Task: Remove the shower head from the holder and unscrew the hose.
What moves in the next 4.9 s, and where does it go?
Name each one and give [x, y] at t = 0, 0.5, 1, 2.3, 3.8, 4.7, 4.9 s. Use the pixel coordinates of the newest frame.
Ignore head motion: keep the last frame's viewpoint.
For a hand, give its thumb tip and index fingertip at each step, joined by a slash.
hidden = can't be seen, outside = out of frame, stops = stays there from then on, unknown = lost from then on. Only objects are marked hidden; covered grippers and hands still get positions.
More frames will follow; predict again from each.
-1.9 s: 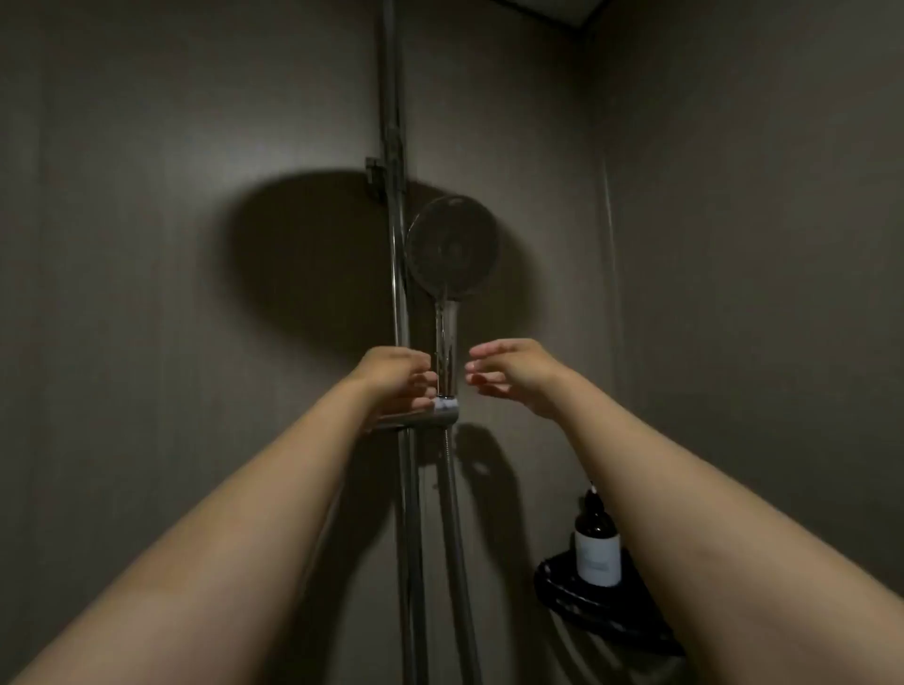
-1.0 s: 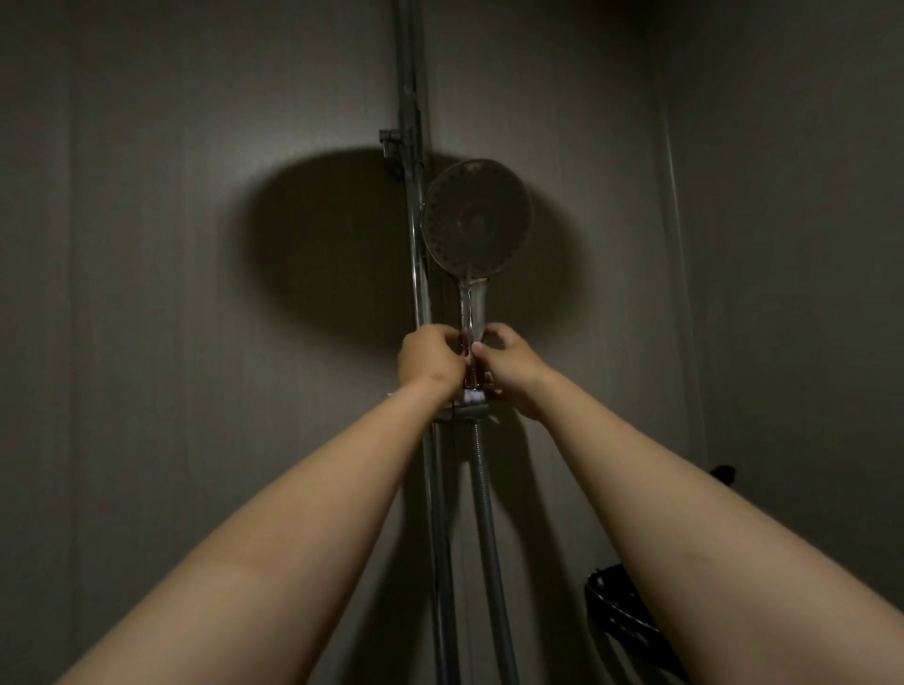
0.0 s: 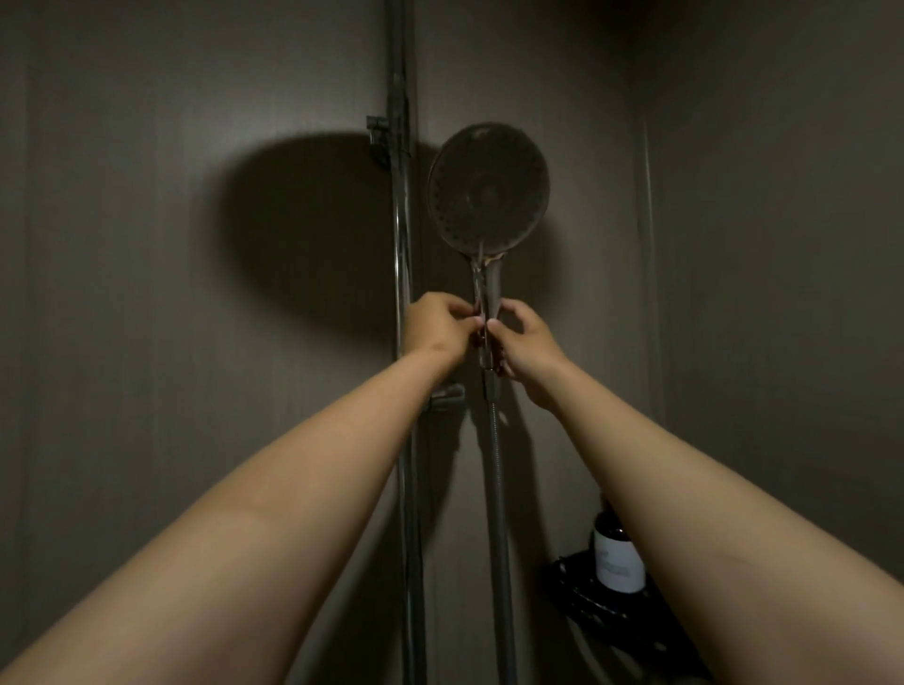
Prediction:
round chrome shower head: [487, 219] [489, 247] [412, 308] hidden hidden hidden hidden
flexible metal shower hose: [499, 537] [515, 630] outside hidden hidden hidden hidden
left hand: [479, 318]/[476, 308] [482, 361]/[482, 357] [436, 506]/[448, 491] unknown
right hand: [488, 322]/[489, 306] [500, 365]/[502, 344] [468, 521]/[472, 472] unknown

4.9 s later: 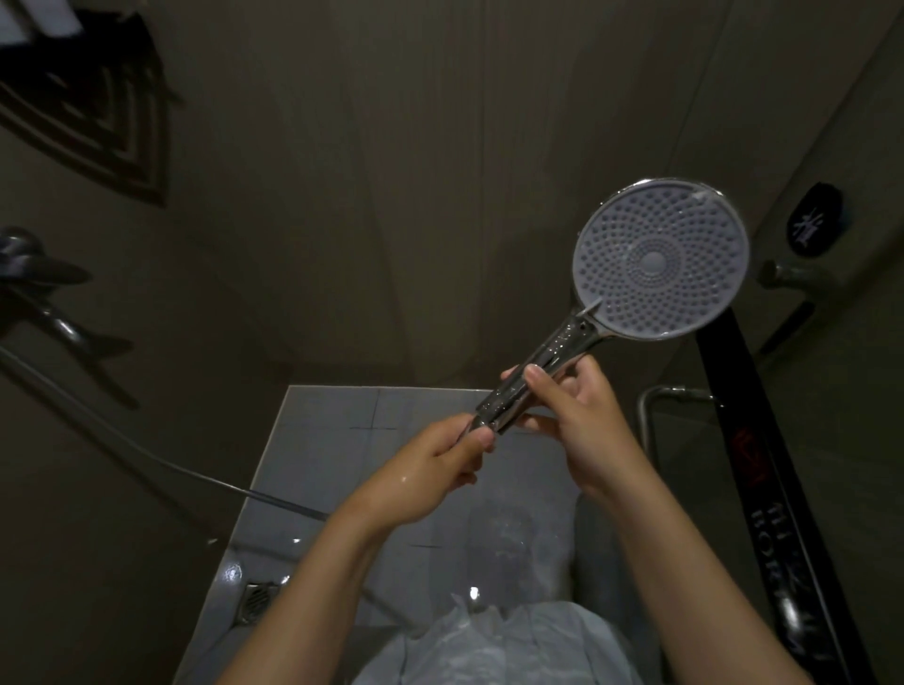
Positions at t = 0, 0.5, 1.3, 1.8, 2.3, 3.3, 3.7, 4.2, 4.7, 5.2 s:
round chrome shower head: [629, 284] [630, 284] [639, 304] [639, 311] [643, 309] [632, 307] stops
flexible metal shower hose: [261, 497] [257, 505] [259, 502] [252, 504] [254, 495] [246, 501] [237, 518] [246, 500] [243, 512] [246, 500]
left hand: [490, 427]/[490, 451] [488, 419]/[499, 444] [466, 422]/[488, 454] [471, 454]/[449, 446] [463, 426]/[473, 460] [461, 436]/[472, 473] [474, 463]/[449, 459] [463, 439]/[467, 473] [469, 461]/[450, 454] [458, 432]/[467, 475]

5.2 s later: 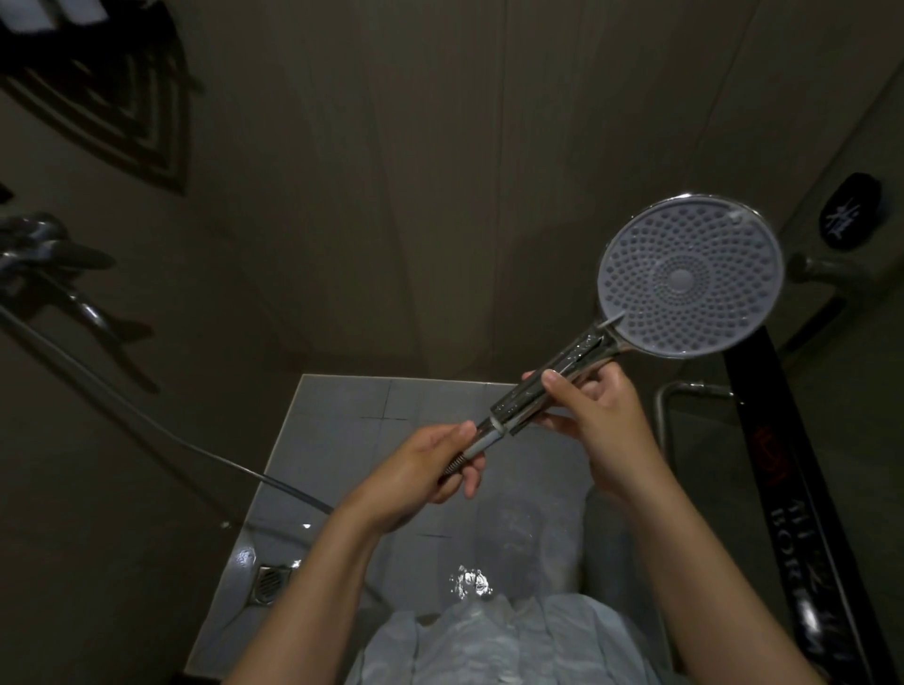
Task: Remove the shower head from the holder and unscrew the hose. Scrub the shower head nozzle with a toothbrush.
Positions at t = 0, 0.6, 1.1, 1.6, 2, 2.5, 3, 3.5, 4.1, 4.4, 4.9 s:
round chrome shower head: [655, 301] [651, 300] [650, 298] [650, 298] [647, 297] [640, 296] [638, 296] [635, 298] [753, 269] [719, 263] [684, 255]
flexible metal shower hose: [268, 480] [264, 489] [264, 487] [263, 488] [261, 490] [262, 492] [263, 491] [259, 500] [241, 488] [248, 509] [275, 467]
left hand: [475, 420]/[484, 463] [482, 445]/[468, 452] [470, 420]/[483, 468] [479, 439]/[463, 452] [469, 427]/[472, 462] [488, 453]/[473, 448] [468, 423]/[481, 466] [483, 444]/[459, 452] [390, 435]/[411, 478] [403, 421]/[425, 462] [484, 402]/[500, 412]
right hand: [544, 370]/[556, 361] [542, 372]/[555, 363] [543, 371]/[556, 361] [542, 372]/[554, 363] [540, 374]/[553, 366] [534, 376]/[545, 367] [533, 375]/[545, 368] [531, 377]/[542, 367] [612, 332]/[630, 326] [592, 343]/[608, 335] [564, 350]/[574, 329]

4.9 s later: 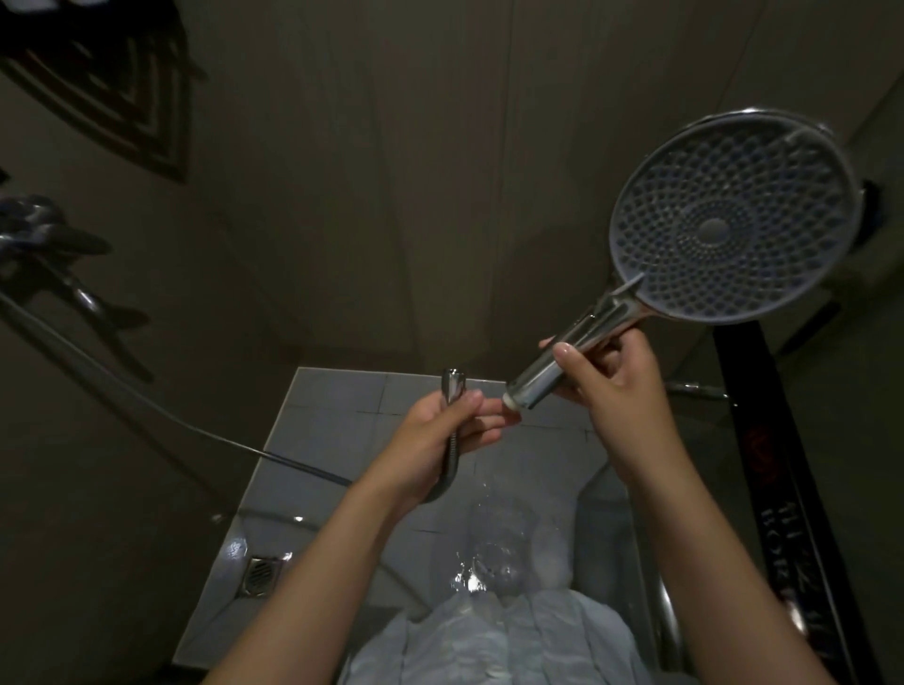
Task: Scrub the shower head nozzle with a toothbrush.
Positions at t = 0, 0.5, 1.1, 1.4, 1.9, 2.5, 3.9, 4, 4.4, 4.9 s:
round chrome shower head: [684, 254] [659, 252] [567, 234] [535, 187] [381, 131] [120, 67] outside outside stops
flexible metal shower hose: [268, 456] [267, 473] [279, 443] [280, 432] [198, 424] [64, 361] [153, 69] [152, 65] [156, 66] [166, 112]
left hand: [480, 397]/[496, 407] [496, 377]/[519, 386] [521, 384]/[535, 366] [522, 358]/[535, 342] [400, 305]/[407, 282] [202, 244]/[203, 227] outside outside outside outside
right hand: [561, 346]/[571, 325] [543, 350]/[557, 335] [518, 343]/[523, 319] [509, 332]/[524, 308] [382, 281]/[389, 277] [179, 226]/[188, 227] outside outside outside outside

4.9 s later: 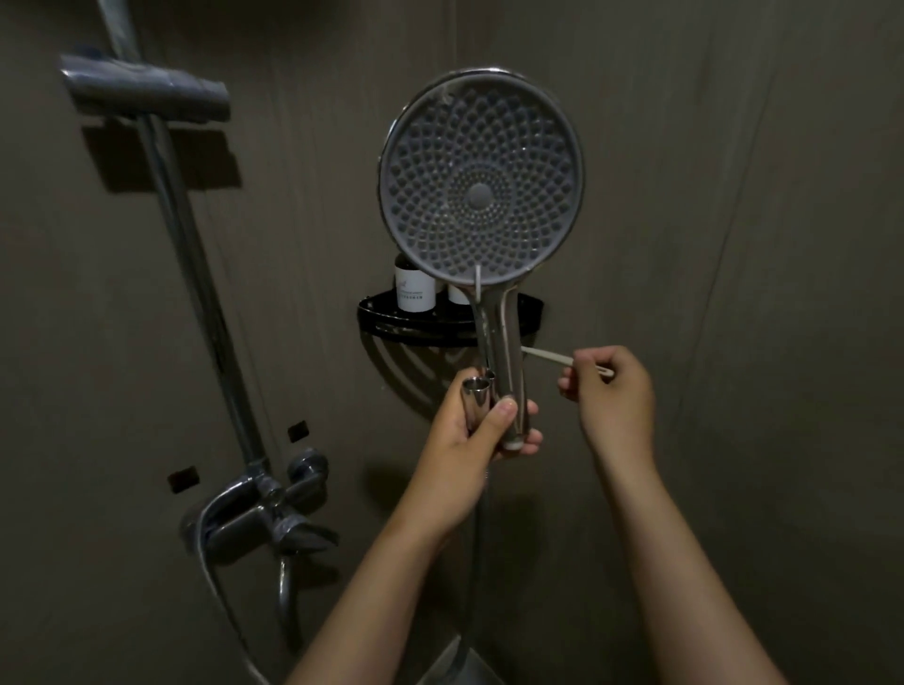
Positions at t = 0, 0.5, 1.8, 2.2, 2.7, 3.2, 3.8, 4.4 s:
round chrome shower head: [483, 230] outside hidden hidden hidden hidden hidden hidden
white toothbrush: [551, 356] outside hidden hidden hidden hidden hidden hidden
left hand: [509, 399]/[515, 377] outside unknown
right hand: [585, 353]/[574, 355] outside unknown

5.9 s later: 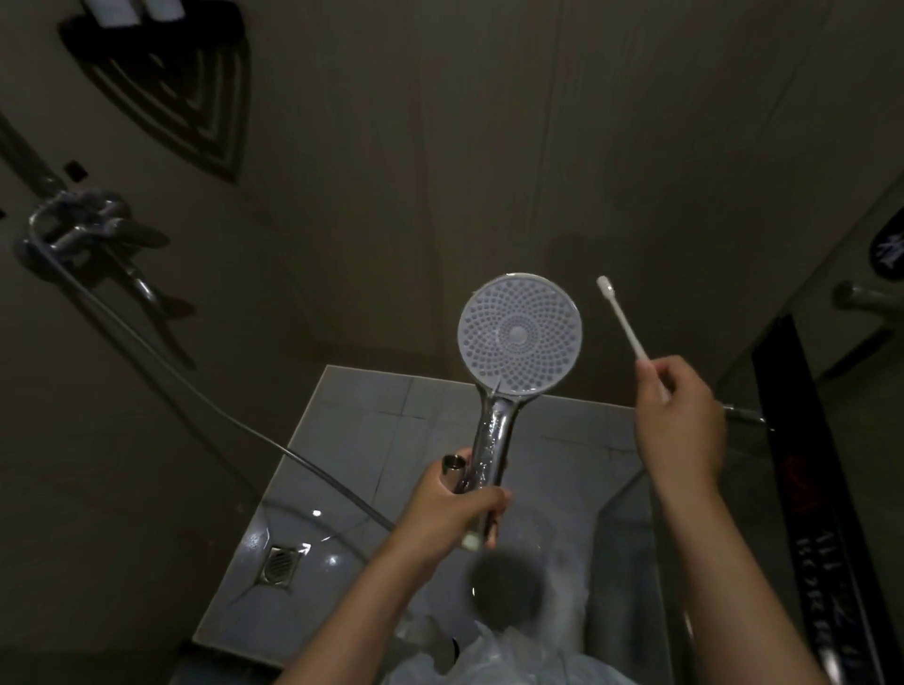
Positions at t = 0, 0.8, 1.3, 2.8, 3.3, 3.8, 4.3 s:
round chrome shower head: [513, 359] [508, 350] [494, 338] [463, 335] [434, 337] [462, 342] [435, 342]
flexible metal shower hose: [282, 451] [272, 467] [273, 466] [263, 477] stops
white toothbrush: [630, 333] [590, 343] [562, 325] [538, 355] [551, 360] [530, 357] [515, 389]
left hand: [504, 495]/[497, 475] [500, 485]/[489, 467] [492, 481]/[474, 471] [475, 473]/[459, 462] [464, 467]/[449, 461] [478, 477]/[464, 468] [465, 471]/[450, 466]
right hand: [644, 359]/[636, 376] [616, 366]/[613, 395] [583, 364]/[584, 397] [564, 385]/[568, 417] [579, 385]/[592, 427] [557, 380]/[571, 420] [547, 405]/[570, 445]

